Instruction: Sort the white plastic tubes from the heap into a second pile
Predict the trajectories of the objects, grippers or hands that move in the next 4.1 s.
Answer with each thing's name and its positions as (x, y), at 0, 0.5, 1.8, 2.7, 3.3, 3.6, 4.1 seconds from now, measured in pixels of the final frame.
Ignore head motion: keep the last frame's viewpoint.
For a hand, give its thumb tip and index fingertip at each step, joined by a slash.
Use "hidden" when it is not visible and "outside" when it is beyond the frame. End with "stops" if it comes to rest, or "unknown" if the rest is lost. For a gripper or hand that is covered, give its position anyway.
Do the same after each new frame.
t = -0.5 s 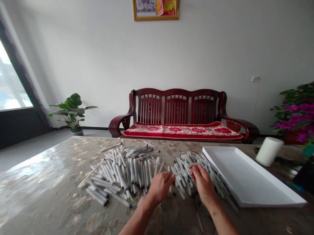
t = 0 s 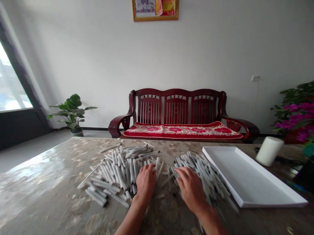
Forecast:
left hand: (154, 171)/(156, 167) (158, 172)/(160, 165) (171, 170)/(169, 172) (171, 171)/(169, 175) stops
right hand: (179, 178)/(174, 170) (178, 177)/(175, 179) (181, 172)/(180, 180) stops

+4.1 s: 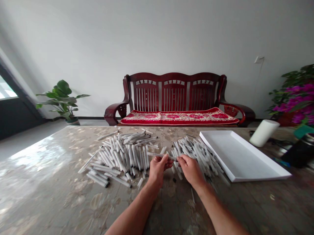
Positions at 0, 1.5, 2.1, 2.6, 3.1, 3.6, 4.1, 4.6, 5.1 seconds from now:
white plastic pen tube: (158, 155) (144, 151) (163, 154) (154, 152) hidden hidden hidden hidden hidden
left hand: (170, 154)/(167, 158) (156, 146)/(155, 152) (157, 146)/(160, 149) (164, 150)/(162, 150) (138, 148)/(140, 148) (146, 153)/(147, 154) (150, 155)/(150, 155) (160, 148)/(157, 154) (164, 151)/(161, 156)
right hand: (178, 157)/(176, 162) (188, 153)/(186, 156) (173, 159)/(173, 168) (181, 157)/(179, 157) (155, 187)/(150, 172) (171, 164)/(165, 161) (175, 161)/(170, 159) (175, 159)/(173, 165) (178, 157)/(175, 157)

